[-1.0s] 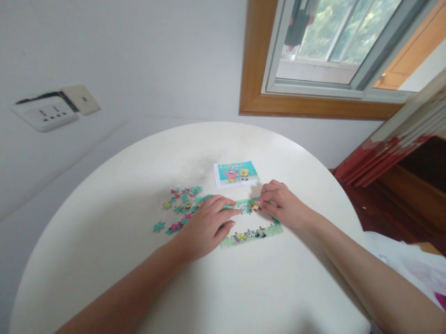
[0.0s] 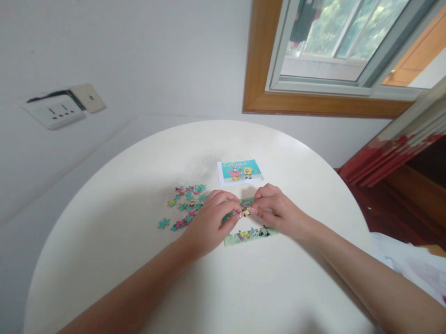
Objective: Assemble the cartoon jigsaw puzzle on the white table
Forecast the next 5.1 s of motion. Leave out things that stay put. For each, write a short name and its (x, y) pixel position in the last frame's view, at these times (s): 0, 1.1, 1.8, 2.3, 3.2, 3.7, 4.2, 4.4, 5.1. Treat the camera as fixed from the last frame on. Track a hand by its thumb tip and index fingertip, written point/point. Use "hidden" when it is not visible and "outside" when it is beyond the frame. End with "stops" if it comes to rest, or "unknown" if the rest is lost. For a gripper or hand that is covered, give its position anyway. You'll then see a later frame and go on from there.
yellow cartoon puzzle piece: (245, 212) (244, 216) (241, 211) (240, 212) (215, 197) (195, 185) (184, 180) (179, 180) (194, 181)
left hand: (239, 214)/(242, 216) (237, 218)/(239, 222) (231, 213)/(235, 215) (231, 213)/(235, 216) (209, 199)/(211, 201) (191, 187)/(192, 189) (179, 182)/(180, 184) (175, 182)/(177, 184) (178, 186)/(184, 183)
right hand: (253, 211)/(250, 217) (257, 213)/(249, 213) (256, 210)/(246, 211) (258, 205)/(248, 207) (261, 204)/(252, 206) (260, 203)/(252, 205) (262, 198)/(255, 199) stops

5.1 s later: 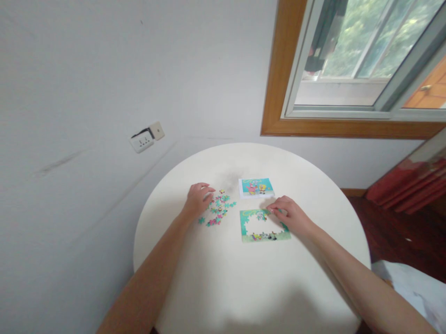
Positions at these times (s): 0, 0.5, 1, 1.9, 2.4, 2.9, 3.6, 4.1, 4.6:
left hand: (211, 195)/(214, 192) (208, 195)/(209, 194) (213, 196)/(210, 196) (213, 203)/(216, 204) (215, 205)/(216, 206) (213, 205)/(216, 205) (213, 205)/(216, 205) (250, 225)/(259, 215) (256, 229)/(263, 221)
right hand: (273, 210)/(267, 211) (273, 209)/(268, 210) (274, 207)/(269, 209) (276, 208)/(269, 208) (274, 210)/(268, 210) (275, 210)/(268, 210) (275, 210)/(268, 211) (268, 222)/(265, 213) (268, 221)/(265, 215)

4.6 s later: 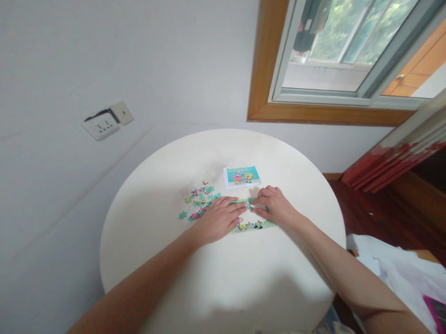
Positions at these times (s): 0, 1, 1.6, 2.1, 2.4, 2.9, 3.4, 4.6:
left hand: (241, 220)/(248, 212) (241, 219)/(248, 210) (241, 219)/(248, 210) (241, 217)/(248, 210) (241, 217)/(248, 210) (242, 216)/(249, 208) (244, 216)/(248, 209) (236, 205)/(237, 210)
right hand: (254, 211)/(251, 205) (253, 208)/(252, 206) (253, 211)/(250, 206) (253, 206)/(250, 204) (253, 205)/(250, 205) (252, 210)/(250, 208) (255, 201)/(250, 202) (256, 203)/(247, 200)

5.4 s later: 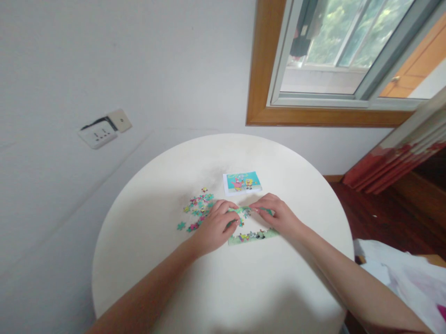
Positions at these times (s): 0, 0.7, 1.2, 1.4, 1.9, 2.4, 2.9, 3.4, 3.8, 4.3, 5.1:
teal green puzzle piece: (241, 222) (246, 222) (255, 213) (254, 214) (253, 214) (252, 215) stops
left hand: (237, 221)/(239, 225) (242, 224)/(244, 227) (233, 220)/(242, 220) (233, 221)/(242, 221) (233, 221)/(242, 221) (235, 222)/(245, 220) (238, 224)/(251, 221) (238, 225)/(251, 220) (238, 225)/(249, 221) (237, 225)/(251, 219) (236, 222)/(248, 216)
right hand: (258, 210)/(249, 209) (247, 224)/(247, 224) (258, 211)/(260, 216) (255, 213)/(258, 218) (254, 212)/(258, 218) (254, 213)/(257, 218) (253, 213)/(257, 217) (253, 212)/(258, 217) (259, 217)/(256, 215) (257, 220)/(254, 216) (258, 220)/(254, 215)

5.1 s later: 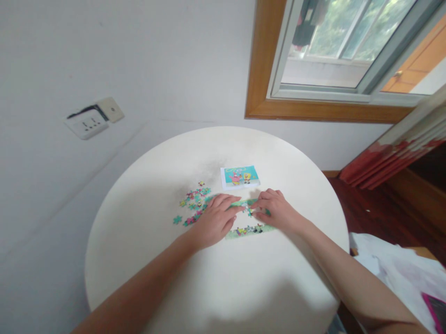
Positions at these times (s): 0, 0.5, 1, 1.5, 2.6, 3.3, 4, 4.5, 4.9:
teal green puzzle piece: (249, 212) (251, 214) (251, 215) (249, 216) (187, 196) hidden hidden hidden hidden
pink and teal puzzle piece: hidden hidden hidden hidden hidden hidden (198, 195) (242, 210) (246, 206)
left hand: (233, 216)/(245, 210) (232, 218)/(247, 212) (232, 218)/(247, 213) (244, 220)/(247, 219) (192, 196)/(191, 195) (201, 197)/(203, 192) (201, 195)/(204, 194) (241, 210)/(245, 208) (243, 208)/(249, 199)
right hand: (255, 215)/(251, 210) (252, 218)/(248, 209) (253, 219)/(251, 210) (253, 219)/(251, 216) (256, 205)/(253, 205) (256, 205)/(251, 204) (257, 204)/(251, 204) (248, 207)/(246, 214) (251, 205)/(256, 212)

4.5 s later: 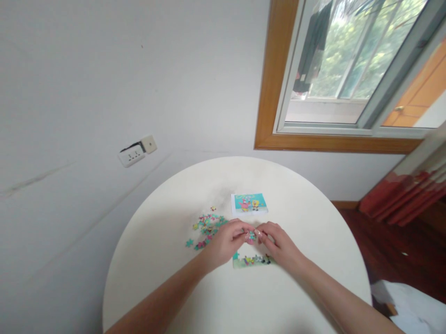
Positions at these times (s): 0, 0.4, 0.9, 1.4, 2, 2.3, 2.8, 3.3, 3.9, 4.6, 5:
left hand: (250, 236)/(254, 234) (252, 234)/(258, 225) (251, 239)/(259, 231) (246, 234)/(254, 230) (246, 238)/(253, 240) stops
right hand: (257, 233)/(255, 241) (260, 232)/(265, 240) (259, 232)/(263, 242) (261, 232)/(264, 241) (259, 235)/(263, 243) (258, 236)/(262, 242) (257, 237)/(264, 243) (260, 248)/(260, 240) (261, 245)/(258, 239) stops

